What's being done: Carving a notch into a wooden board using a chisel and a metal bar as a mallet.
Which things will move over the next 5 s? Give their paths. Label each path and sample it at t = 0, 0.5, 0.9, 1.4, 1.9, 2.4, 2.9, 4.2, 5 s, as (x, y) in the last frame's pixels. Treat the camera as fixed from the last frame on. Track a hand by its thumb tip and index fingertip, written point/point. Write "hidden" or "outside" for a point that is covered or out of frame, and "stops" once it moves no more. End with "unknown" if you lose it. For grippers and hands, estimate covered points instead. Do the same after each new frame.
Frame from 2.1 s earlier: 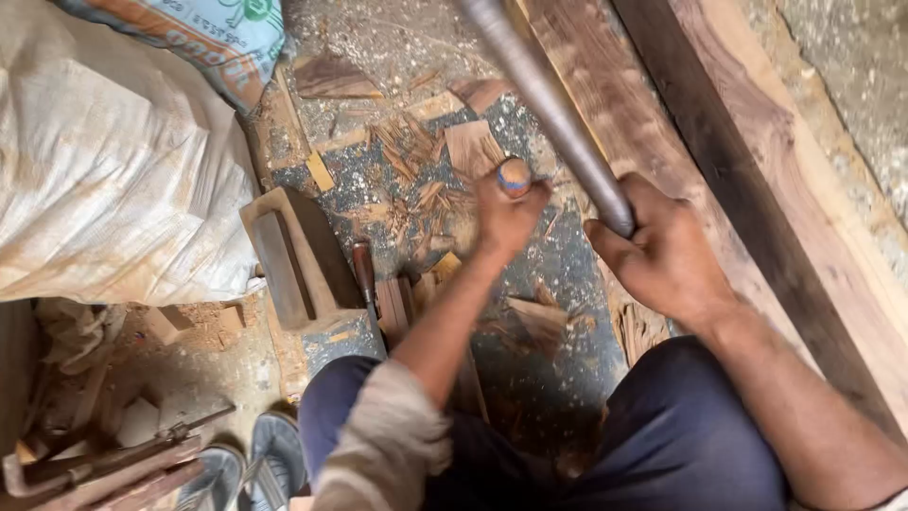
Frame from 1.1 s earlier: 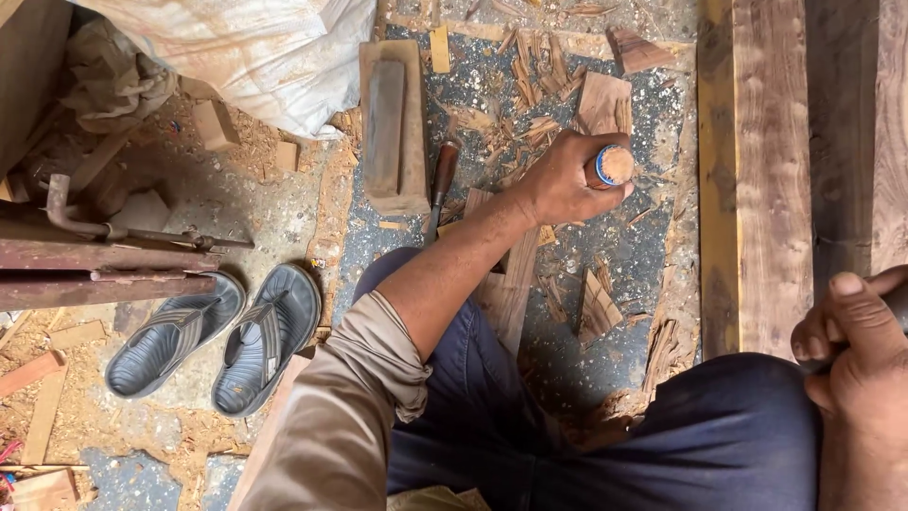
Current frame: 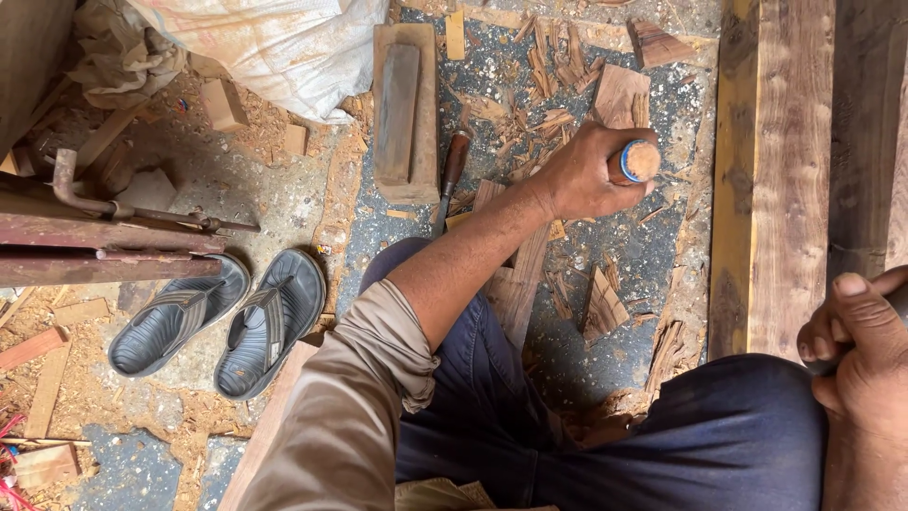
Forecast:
wooden-handled chisel with blue band: (633, 163) (642, 169) (649, 177) (645, 166) (641, 164) (636, 172) (628, 171) (611, 161) (591, 167)
round metal bar: (897, 309) (898, 304) (887, 303) (895, 311) outside outside (906, 290) (639, 125) (689, 67)
left hand: (655, 184)/(649, 169) (657, 194)/(658, 175) (661, 200)/(665, 181) (660, 191)/(669, 163) (657, 189)/(653, 171) (648, 193)/(645, 178) (643, 190)/(635, 179) (625, 183)/(628, 173) (611, 191)/(609, 182)
right hand: (847, 275)/(862, 296) (841, 277)/(858, 301) (833, 277)/(849, 300) (834, 279)/(845, 310) (850, 280)/(868, 293) (842, 277)/(844, 313) (826, 280)/(819, 335) (717, 261)/(718, 267) (732, 239)/(738, 221)

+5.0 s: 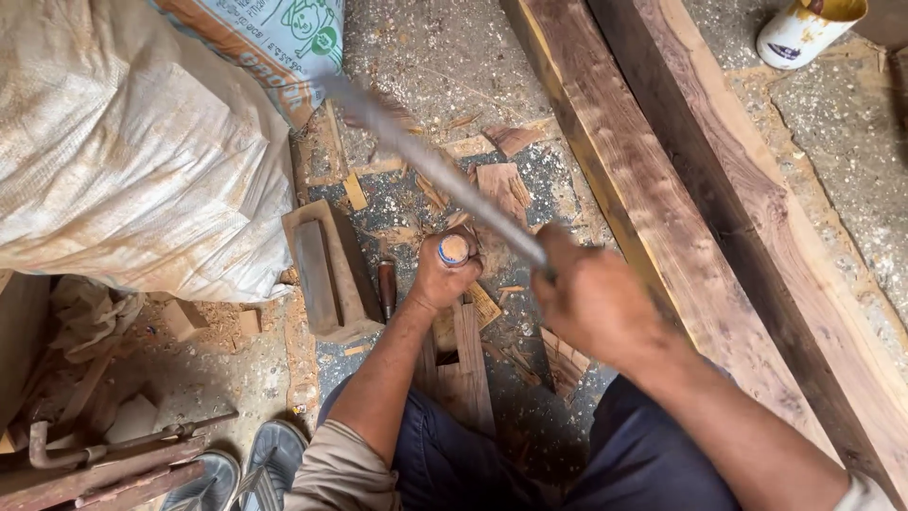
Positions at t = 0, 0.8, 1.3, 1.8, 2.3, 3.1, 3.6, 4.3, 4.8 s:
wooden-handled chisel with blue band: (453, 253) (478, 267) (426, 260) (446, 263) (393, 266) (426, 264) (439, 276) (379, 257) (388, 236)
round metal bar: (447, 177) (526, 141) (552, 133) (431, 176) (479, 143) (436, 227) (442, 251) (523, 195) (501, 203)
left hand: (477, 262)/(472, 257) (496, 267)/(495, 255) (465, 255)/(451, 262) (478, 266)/(466, 269) (445, 260)/(429, 260) (454, 272)/(462, 257) (468, 283)/(472, 273) (413, 241)/(400, 246) (418, 217)/(402, 226)
right hand: (546, 276)/(545, 260) (551, 277)/(572, 277) (564, 280)/(585, 280) (563, 289)/(563, 259) (568, 267)/(559, 262) (556, 313)/(538, 274) (541, 318)/(532, 288) (534, 249)/(549, 247) (486, 241)/(495, 230)

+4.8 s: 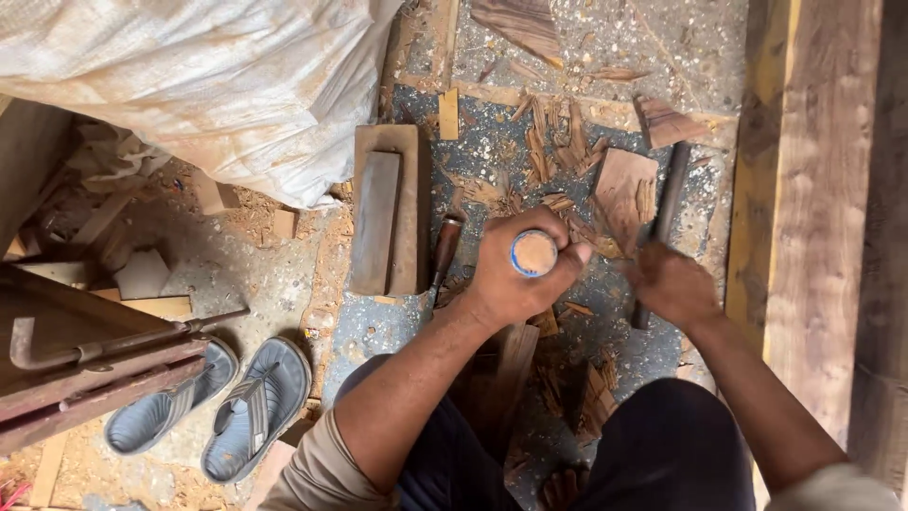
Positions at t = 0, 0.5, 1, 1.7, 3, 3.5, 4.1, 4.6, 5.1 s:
wooden-handled chisel with blue band: (532, 255) (555, 274) (490, 364) (528, 377) (514, 428) (502, 432) (497, 412) (506, 421) (531, 421)
round metal bar: (663, 227) (617, 259) (617, 259) (617, 259) (733, 246) hidden outside outside (592, 503)
left hand: (584, 249)/(558, 253) (353, 392)/(344, 367) outside outside/(375, 474) (575, 443)/(546, 434) (555, 440)/(534, 433) (549, 421)/(531, 417) (556, 427)/(538, 422) (573, 432)/(557, 425)
right hand: (620, 265)/(633, 250) (525, 300)/(536, 303) (461, 402)/(475, 396) (509, 403)/(514, 397) (688, 273)/(675, 290) outside outside outside outside

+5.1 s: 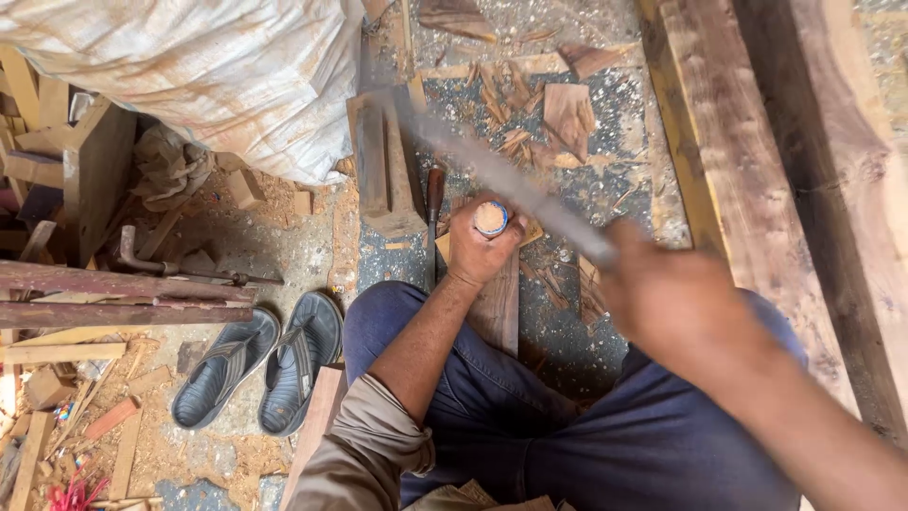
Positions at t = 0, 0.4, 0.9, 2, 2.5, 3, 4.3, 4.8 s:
wooden-handled chisel with blue band: (490, 221) (494, 226) (504, 225) (526, 240) (532, 245) (530, 209) (484, 189) (474, 169)
round metal bar: (511, 185) (600, 39) (527, 47) (554, 63) (568, 139) (582, 191) (685, 156) (668, 163)
left hand: (520, 222)/(508, 220) (530, 224)/(516, 224) (544, 238)/(524, 235) (561, 255)/(553, 244) (567, 260)/(556, 256) (562, 216)/(549, 216) (519, 182)/(504, 188) (509, 166)/(496, 171)
right hand: (607, 274)/(617, 252) (602, 207)/(630, 191) (592, 255)/(607, 240) (625, 264)/(656, 250) (616, 292)/(638, 270) (637, 297)/(645, 279) (666, 284)/(687, 291) (658, 294)/(681, 291)

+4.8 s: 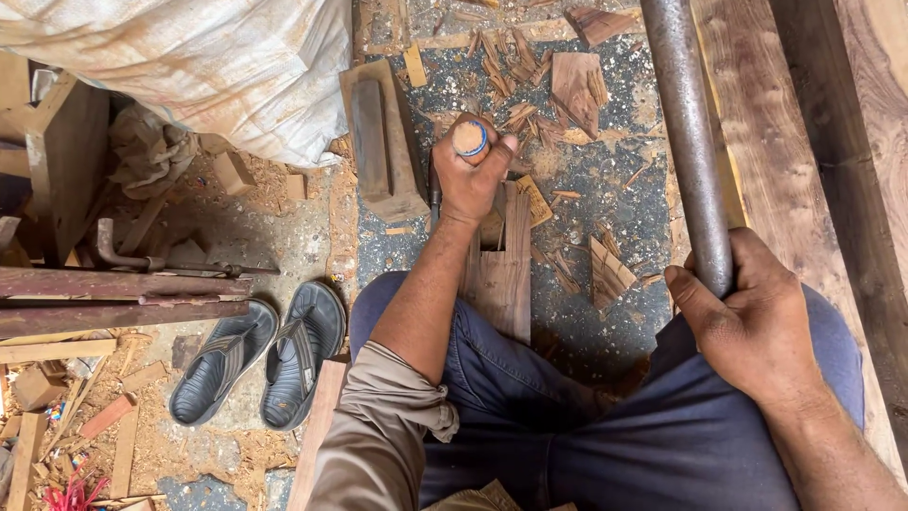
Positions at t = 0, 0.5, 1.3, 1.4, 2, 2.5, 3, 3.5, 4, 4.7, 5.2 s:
wooden-handled chisel with blue band: (471, 143) (491, 165) (499, 157) (501, 155) (519, 151) (524, 151) (524, 158) (523, 164) (500, 131) (481, 148) (498, 145)
round metal bar: (688, 135) (676, 134) (718, 70) (618, 55) outside (823, 40) (825, 95) outside (600, 141) (655, 80) (605, 84)
left hand: (509, 139)/(496, 145) (531, 158)/(512, 165) (535, 153)/(519, 157) (537, 151)/(523, 155) (560, 156)/(548, 141) (563, 160)/(546, 157) (560, 170)/(547, 166) (551, 176)/(542, 159) (516, 129)/(506, 119) (521, 147)/(501, 149) (533, 145)/(515, 150)
right hand: (671, 277)/(695, 275) (666, 275)/(695, 274) (680, 215)/(722, 206) (676, 185)/(710, 155) (728, 105)/(727, 163) (717, 202)/(723, 188) (741, 115)/(738, 165) (637, 186)/(639, 163) (649, 244)/(659, 222) (664, 237)/(690, 241) (637, 248)/(667, 248)

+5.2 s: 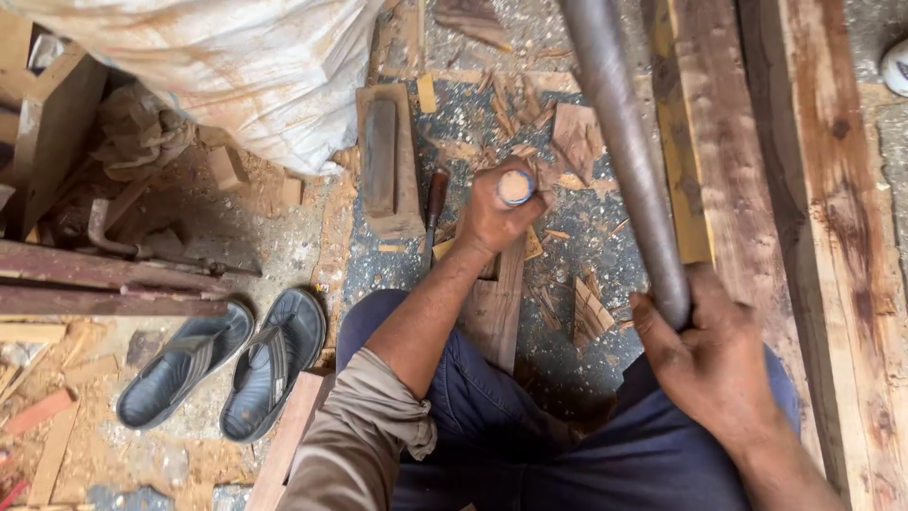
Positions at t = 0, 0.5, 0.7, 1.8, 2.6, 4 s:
wooden-handled chisel with blue band: (514, 189) (528, 196) (532, 191) (573, 227) (518, 211) (543, 194)
round metal bar: (629, 156) (581, 129) (615, 141) (667, 104) (553, 195) (620, 122)
left hand: (545, 194)/(528, 196) (558, 199)/(548, 189) (558, 201)/(552, 191) (564, 238)/(578, 224) (538, 223)/(535, 201) (599, 213)/(583, 206)
right hand: (639, 304)/(665, 309) (630, 268)/(653, 247) (641, 276)/(659, 248) (643, 259)/(666, 260) (595, 293)/(610, 282) (557, 283)/(583, 254)

